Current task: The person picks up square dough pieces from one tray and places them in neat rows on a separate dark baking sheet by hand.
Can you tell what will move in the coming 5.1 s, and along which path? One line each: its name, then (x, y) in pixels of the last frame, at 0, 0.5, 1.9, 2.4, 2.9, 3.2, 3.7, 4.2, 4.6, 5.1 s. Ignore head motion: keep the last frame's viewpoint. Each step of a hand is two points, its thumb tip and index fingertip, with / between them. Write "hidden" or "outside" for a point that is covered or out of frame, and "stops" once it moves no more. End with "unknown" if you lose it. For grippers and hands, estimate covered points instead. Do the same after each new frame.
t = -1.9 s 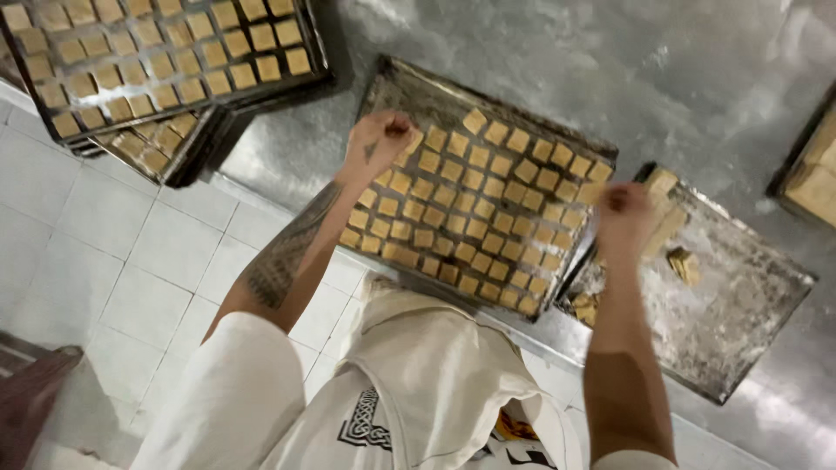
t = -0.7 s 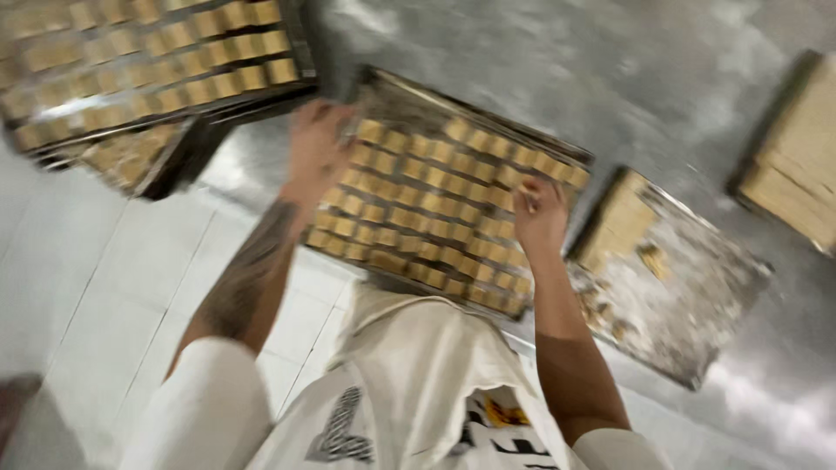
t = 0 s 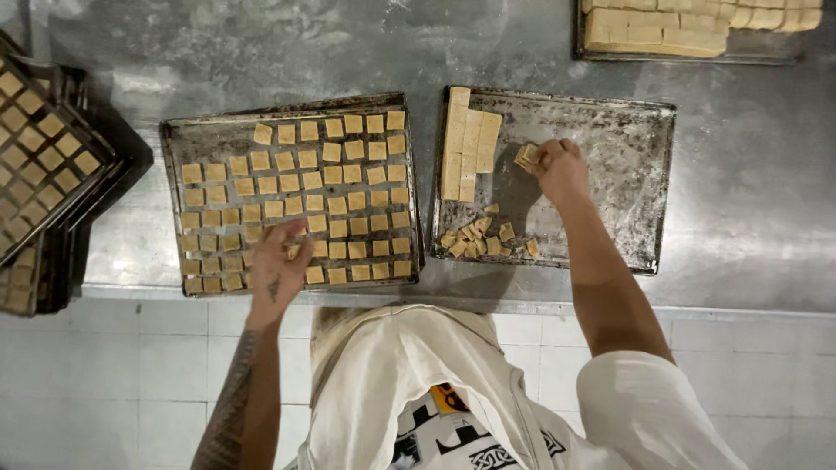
square dough piece: (526, 157) (467, 210) (168, 119) (180, 97) (176, 90) stops
square dough piece: (529, 159) (471, 210) (343, 110) (203, 93) (200, 87) stops
square dough piece: hidden hidden hidden hidden hidden hidden (493, 125) (510, 122) (368, 193) (317, 197)
left hand: (312, 240)/(304, 222) (448, 230)/(443, 199) (195, 119)/(188, 120) (198, 96)/(196, 81) (192, 114)/(185, 87) (187, 180)/(184, 177) (320, 199)/(315, 184) (334, 207)/(330, 191) (382, 195)/(377, 189) (315, 202)/(311, 202)
right hand: (538, 165)/(543, 156) (476, 214)/(476, 208) (358, 126)/(372, 118) (234, 102)/(229, 88) (267, 107)/(275, 92) (446, 133)/(452, 126) (494, 135)/(507, 126) (508, 118)/(510, 118) (397, 188)/(399, 181) (496, 119)/(506, 110)

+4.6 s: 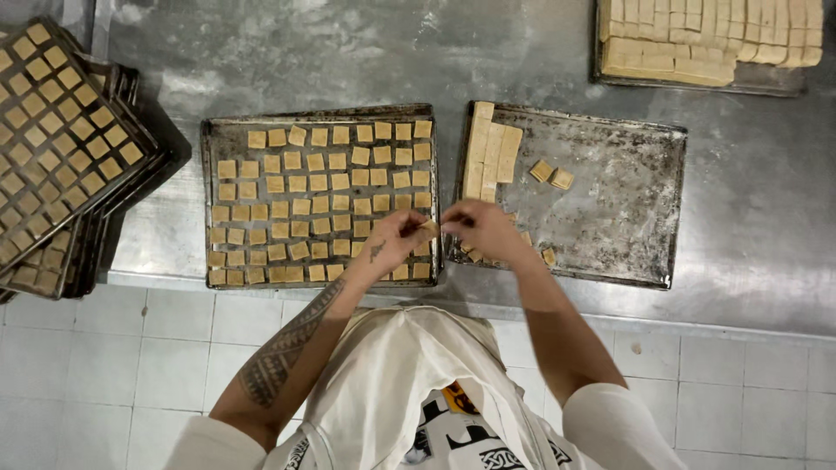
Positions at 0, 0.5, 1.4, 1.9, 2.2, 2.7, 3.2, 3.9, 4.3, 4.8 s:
baking sheet with rows of dough squares: (320, 200) (320, 200) (320, 200) (320, 200) (320, 200) (320, 200) (341, 176) (333, 158) (309, 179) (110, 202)
square dough piece: (428, 228) (376, 231) (202, 131) (218, 99) (217, 98) (192, 106) (192, 106) (192, 106) (192, 106) hidden
square dough piece: (541, 170) (536, 162) (414, 126) (224, 94) (220, 91) (218, 100) (218, 100) (218, 100) (218, 100) hidden
left hand: (431, 232)/(426, 226) (365, 236)/(360, 235) (238, 140)/(237, 142) (257, 120)/(253, 98) (255, 119)/(257, 101) (212, 201)/(209, 195) (258, 241)/(254, 239) (226, 215)/(233, 211) (230, 237)/(231, 227) (118, 296)/(118, 288)
right hand: (447, 226)/(448, 219) (536, 165)/(546, 158) (440, 135)/(444, 129) (269, 111)/(277, 104) (276, 109)/(273, 93) (386, 164)/(388, 155) (482, 207)/(492, 203) (414, 275)/(422, 259) (419, 278)/(419, 262) (255, 221)/(257, 203)

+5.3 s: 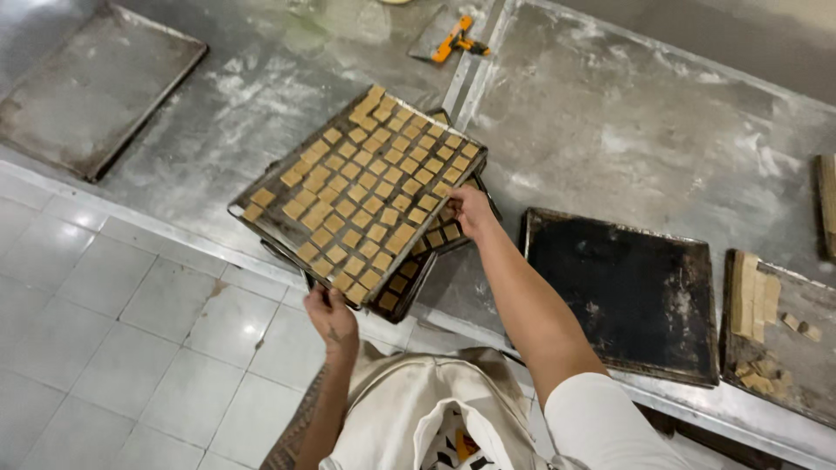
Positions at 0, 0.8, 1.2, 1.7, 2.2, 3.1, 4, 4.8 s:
baking sheet with rows of dough squares: (362, 193) (352, 141) (340, 116) (340, 116) hidden hidden hidden hidden
black baking sheet: (619, 295) (619, 295) (619, 295) (508, 179) (534, 223) (557, 189) stops
floury metal tray with dough scraps: (790, 346) (790, 346) (790, 346) (790, 346) (790, 346) (704, 302) (635, 275) (635, 275)
tray full of cut dough strips: (828, 206) (828, 206) (828, 206) (828, 206) (828, 206) (828, 206) (828, 206) (808, 177)
left hand: (335, 290)/(327, 286) (349, 249)/(344, 250) (414, 258)/(401, 240) (439, 192)/(442, 193) (466, 205)/(446, 197) (607, 301)/(590, 271) (632, 331)/(622, 319) (731, 323)/(715, 315)
right hand: (451, 187)/(457, 194) (562, 286)/(560, 283) (589, 333)/(588, 328) (603, 379)/(602, 374) (666, 371)/(667, 368) (768, 374)/(771, 371) (801, 359)/(797, 358) (804, 244)/(802, 248)

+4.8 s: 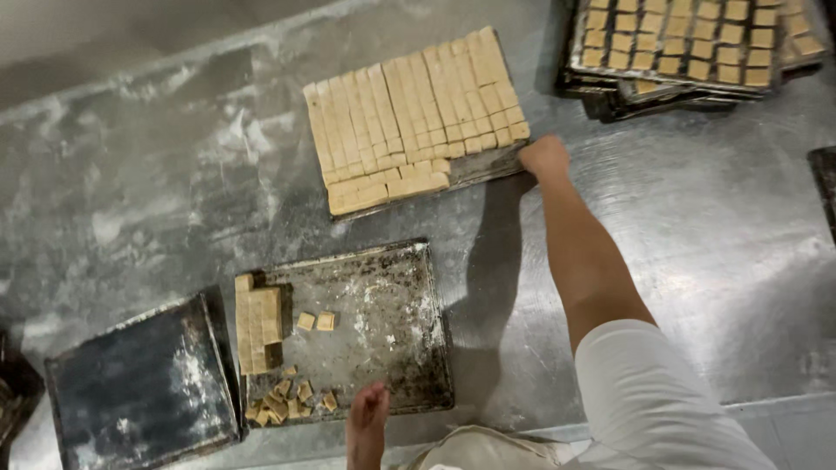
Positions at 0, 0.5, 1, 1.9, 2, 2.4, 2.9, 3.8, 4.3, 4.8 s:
tray full of cut dough strips: (417, 123) (407, 126) (429, 201) (668, 321) (674, 325) (681, 329) (670, 325) (675, 358) (676, 317) (686, 338)
left hand: (390, 386)/(388, 375) (431, 340)/(429, 326) (410, 278)/(413, 269) outside/(601, 464) (563, 467)/(576, 444) (503, 350)/(496, 333) (516, 346)/(519, 322) (521, 337)/(523, 334) (520, 289)/(523, 283) unknown
right hand: (528, 151)/(539, 149) (515, 164)/(518, 174) (533, 260)/(536, 271) (806, 408)/(812, 406) (825, 415)/(828, 412) (810, 410)/(822, 406) (779, 410)/(794, 410) outside (605, 421)/(616, 429) (591, 435)/(597, 430)

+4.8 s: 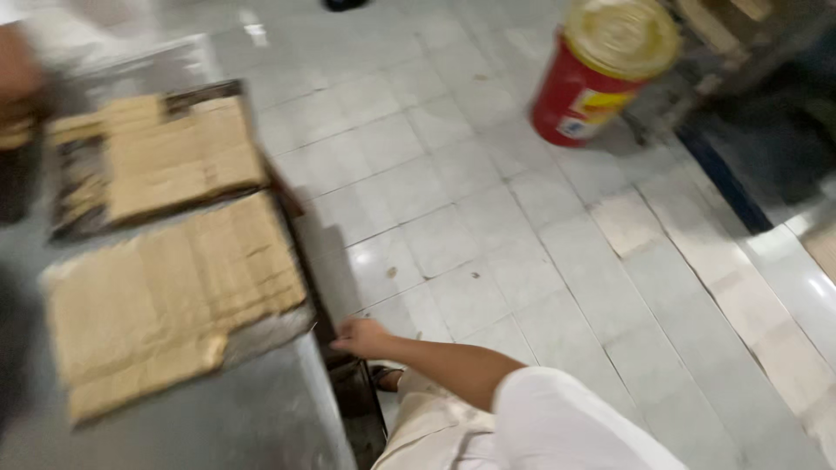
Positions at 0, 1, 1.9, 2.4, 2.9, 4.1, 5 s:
right hand: (334, 349)/(339, 338) (293, 445)/(286, 428) (265, 457)/(257, 442) outside outside outside outside

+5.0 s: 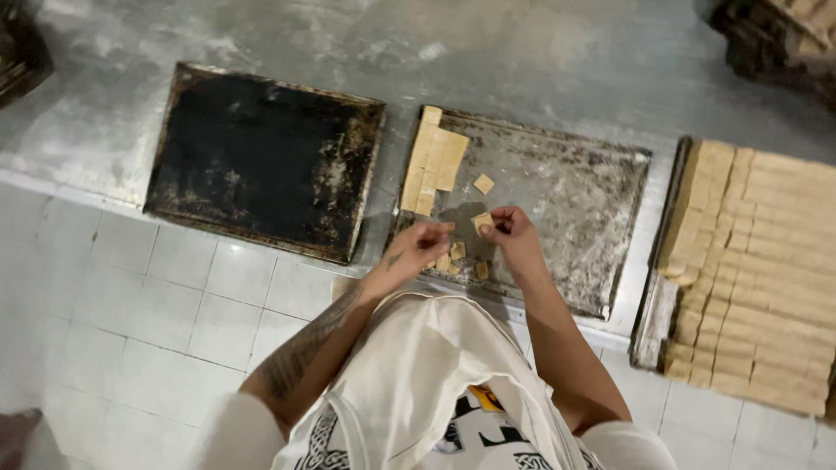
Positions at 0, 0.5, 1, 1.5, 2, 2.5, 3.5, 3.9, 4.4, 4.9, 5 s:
square dough piece: (482, 223) (410, 230) (373, 221) (351, 217) (337, 206) (348, 196) (347, 204) (334, 204) (338, 200) hidden hidden
square dough piece: (483, 225) (415, 233) (406, 225) (400, 218) (389, 209) (391, 201) (392, 207) (400, 208) (416, 218) stops
square dough piece: (482, 226) (414, 233) (407, 225) (402, 218) hidden hidden (393, 212) (399, 216) stops
left hand: (446, 246)/(444, 230) (407, 227)/(411, 225) (386, 212)/(399, 220) (383, 214)/(390, 213) (374, 203)/(378, 208) (380, 195)/(381, 199) (377, 208)/(379, 204) (366, 205)/(365, 200) (372, 217)/(379, 196) (388, 217)/(397, 201) (389, 219)/(398, 203)
right hand: (483, 228)/(492, 215) (420, 231)/(424, 224) (407, 219)/(412, 216) (403, 210)/(412, 205) (391, 209)/(396, 206) (390, 205)/(403, 203) (396, 206)/(405, 201) (400, 212)/(407, 202) (419, 220)/(424, 201) (423, 225)/(424, 202) (428, 221)/(432, 201)

